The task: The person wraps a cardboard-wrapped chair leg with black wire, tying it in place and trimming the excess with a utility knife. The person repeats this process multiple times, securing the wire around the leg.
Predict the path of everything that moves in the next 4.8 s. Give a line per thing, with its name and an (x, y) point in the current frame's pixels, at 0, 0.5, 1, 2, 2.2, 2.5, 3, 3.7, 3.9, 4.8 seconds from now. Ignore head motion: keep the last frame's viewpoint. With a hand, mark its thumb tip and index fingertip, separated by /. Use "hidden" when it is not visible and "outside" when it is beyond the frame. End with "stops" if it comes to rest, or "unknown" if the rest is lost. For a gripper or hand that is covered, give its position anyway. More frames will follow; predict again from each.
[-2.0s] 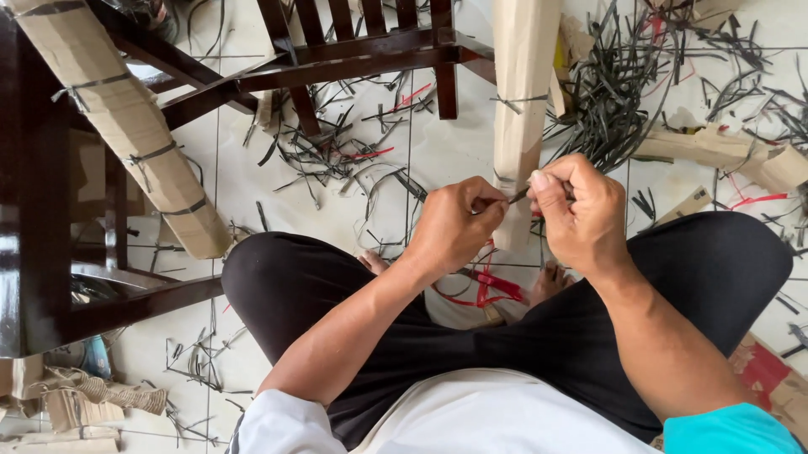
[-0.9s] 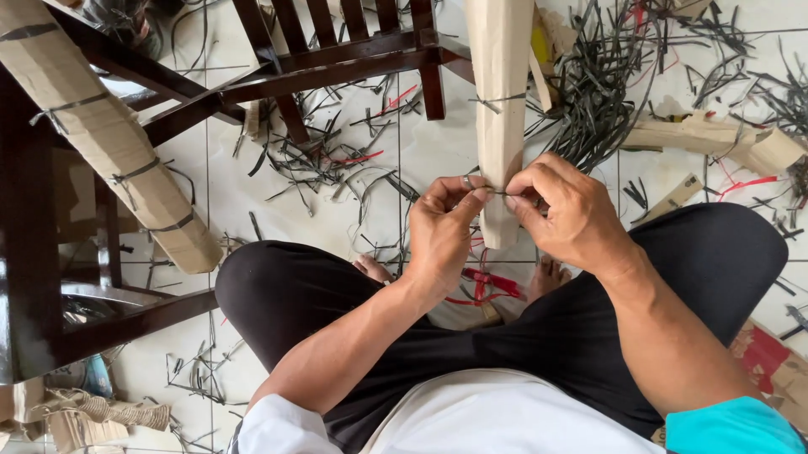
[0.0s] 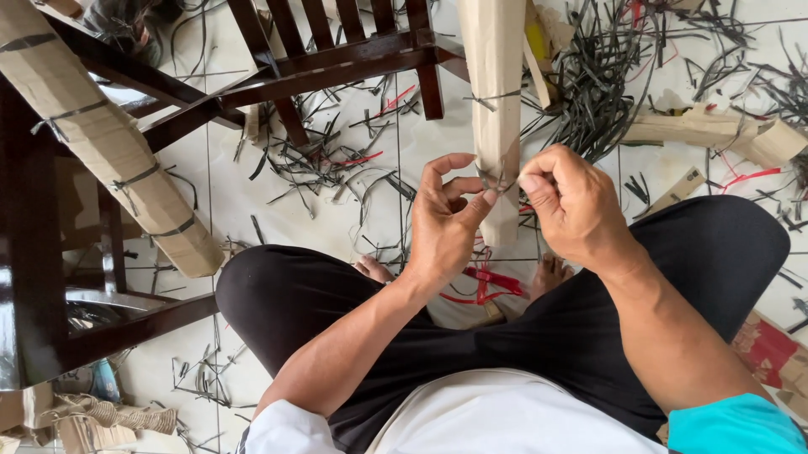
black plastic tying strip: (500, 185) (494, 189) (507, 176) (482, 203) (474, 187) (471, 178) (483, 185) (481, 191) (486, 186) (487, 183)
left hand: (489, 195)/(469, 161) (493, 200)/(475, 165) (472, 192)/(474, 187) (477, 201)/(473, 201) (465, 197)/(467, 195) (461, 190)/(467, 187) (465, 197)/(461, 165) (471, 204)/(466, 170) (472, 200)/(468, 177) (461, 186)/(468, 190)
right hand: (527, 173)/(521, 176) (510, 185)/(514, 189) (544, 157)/(547, 181) (477, 219)/(495, 220) (478, 215)/(485, 208) (481, 217)/(485, 211) (507, 188)/(502, 188) (493, 188)/(492, 191) (507, 186)/(505, 192) (509, 191)/(509, 202)

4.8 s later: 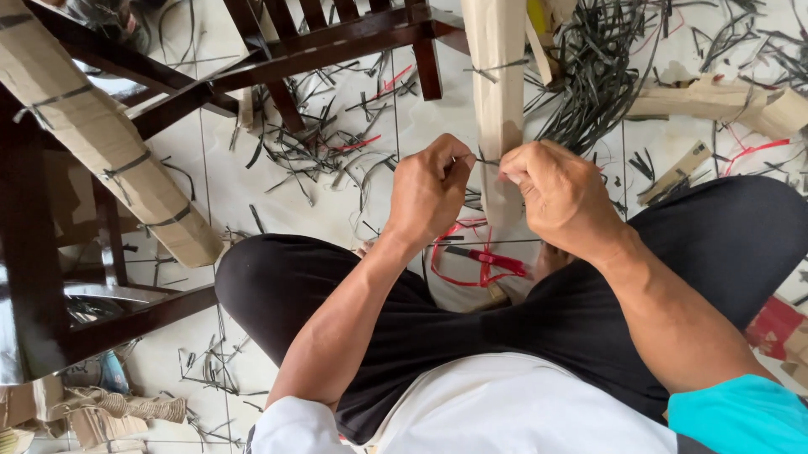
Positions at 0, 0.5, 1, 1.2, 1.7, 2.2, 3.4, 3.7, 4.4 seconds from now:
black plastic tying strip: (487, 161) (507, 176) (493, 166) (489, 167) (477, 165) (476, 168) (466, 169) (465, 170) (417, 134)
pink-red utility knife: (495, 260) (495, 260) (495, 260) (495, 260) (495, 260) (480, 259) (531, 214) (506, 215) (455, 245)
left hand: (461, 166)/(469, 170) (511, 159)/(472, 177) (496, 183)/(473, 187) (480, 186)/(468, 197) (471, 169)/(459, 188) (464, 169)/(462, 178) (447, 180)/(453, 186) (448, 182)/(455, 186) (413, 141)/(416, 144)
right hand: (511, 168)/(511, 180) (501, 207)/(507, 204) (501, 209)/(498, 216) (501, 215)/(496, 222) (491, 258)/(487, 258) (496, 264)/(492, 251) (537, 242)/(536, 233) (511, 243)/(522, 243) (459, 269)/(466, 256)

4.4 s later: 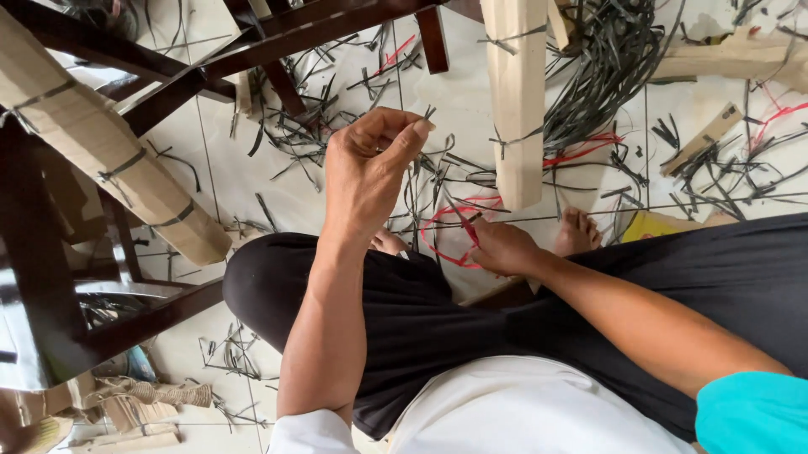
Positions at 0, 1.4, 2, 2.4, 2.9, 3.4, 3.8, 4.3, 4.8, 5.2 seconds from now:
black plastic tying strip: (427, 117) (407, 45) (397, 80) (419, 100) (517, 84) (523, 145) (560, 20) outside outside outside
pink-red utility knife: (468, 227) (468, 179) stops
left hand: (422, 126)/(426, 128) (404, 52)/(413, 68) (393, 69)/(399, 88) (404, 71)/(407, 89) (304, 65)/(314, 81) (501, 167)/(502, 85) (433, 89)/(431, 130) (445, 14)/(435, 48) outside outside
right hand: (473, 252)/(479, 237) (448, 254)/(448, 240) (420, 115)/(402, 62) (450, 131)/(446, 129) (792, 161)/outside (547, 150)/(540, 152) outside outside outside/(576, 2) outside

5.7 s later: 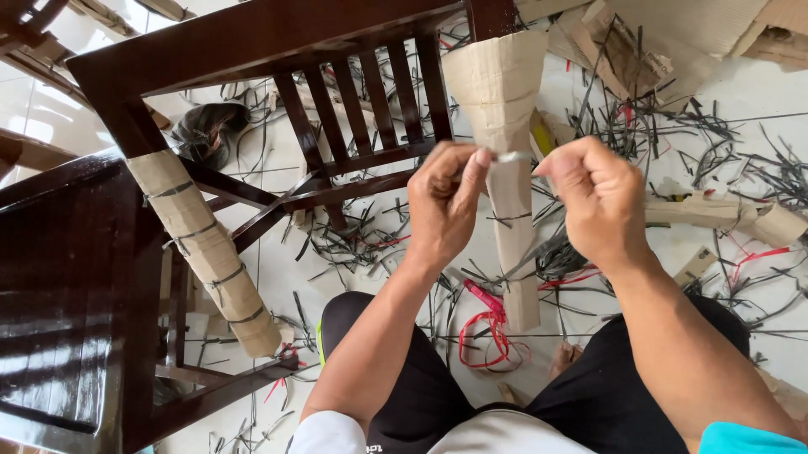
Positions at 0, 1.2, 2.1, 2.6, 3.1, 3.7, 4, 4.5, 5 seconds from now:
black plastic tying strip: (511, 156) (503, 88) (527, 112) (532, 235) (532, 81) (497, 85) (496, 101) (504, 117) (503, 142)
left hand: (488, 153)/(488, 155) (477, 68)/(521, 81) (480, 77)/(511, 90) (482, 99)/(501, 104) (409, 81)/(435, 94) (476, 78)/(479, 103) (478, 76)/(492, 97) (492, 79)/(508, 94) (481, 84)/(502, 96)
right hand: (552, 152)/(539, 168) (537, 90)/(526, 116) (548, 88)/(531, 112) (524, 97)/(506, 118) (552, 73)/(539, 94) (513, 91)/(507, 93) (502, 108)/(505, 112) (490, 132)/(511, 143) (489, 166)/(511, 197)

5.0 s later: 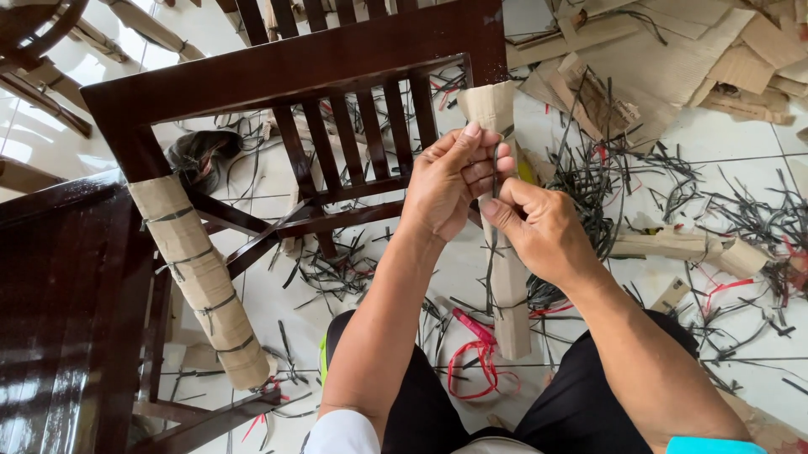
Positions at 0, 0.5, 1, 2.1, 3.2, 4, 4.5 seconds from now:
black plastic tying strip: (495, 177) (494, 127) (470, 127) (477, 138) (480, 133) (491, 121) (480, 124)
left hand: (475, 124)/(494, 136) (473, 117)/(479, 125) (467, 127)/(463, 127) (481, 142)/(487, 146) (475, 136)/(452, 121) (452, 131)/(457, 134) (455, 133)/(459, 138)
right hand: (483, 199)/(503, 227) (518, 153)/(515, 158) (464, 128)/(459, 116) (483, 139)/(489, 150) (500, 138)/(496, 137) (525, 95)/(531, 119) (512, 92)/(505, 121)

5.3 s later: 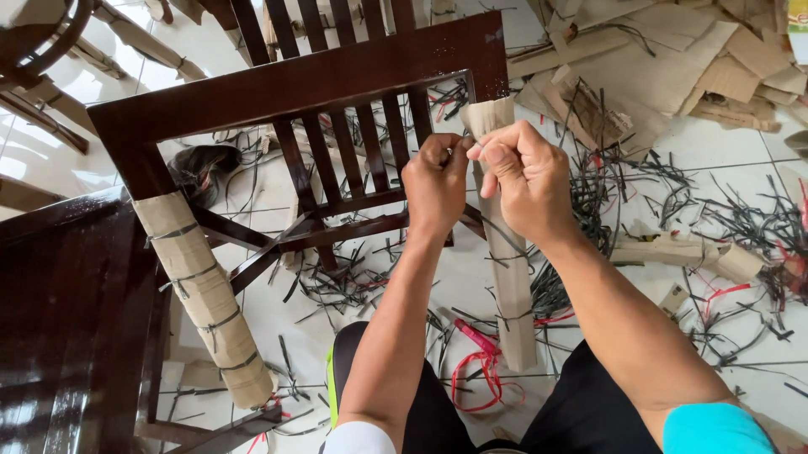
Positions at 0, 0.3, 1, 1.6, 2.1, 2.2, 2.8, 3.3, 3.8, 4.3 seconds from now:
left hand: (463, 143)/(466, 148) (464, 148)/(466, 155) (463, 141)/(466, 140) (459, 138)/(460, 134) (455, 147)/(454, 126) (454, 154)/(448, 118) (469, 159)/(462, 131) (464, 155)/(444, 129) (473, 158)/(453, 132) (475, 157)/(450, 131)
right hand: (487, 141)/(486, 166) (471, 164)/(479, 174) (491, 160)/(483, 157) (509, 147)/(505, 148) (510, 149)/(506, 149) (512, 150)/(506, 149) (491, 145)/(492, 147) (504, 145)/(497, 142) (498, 146)/(492, 144) (495, 136)/(491, 140)

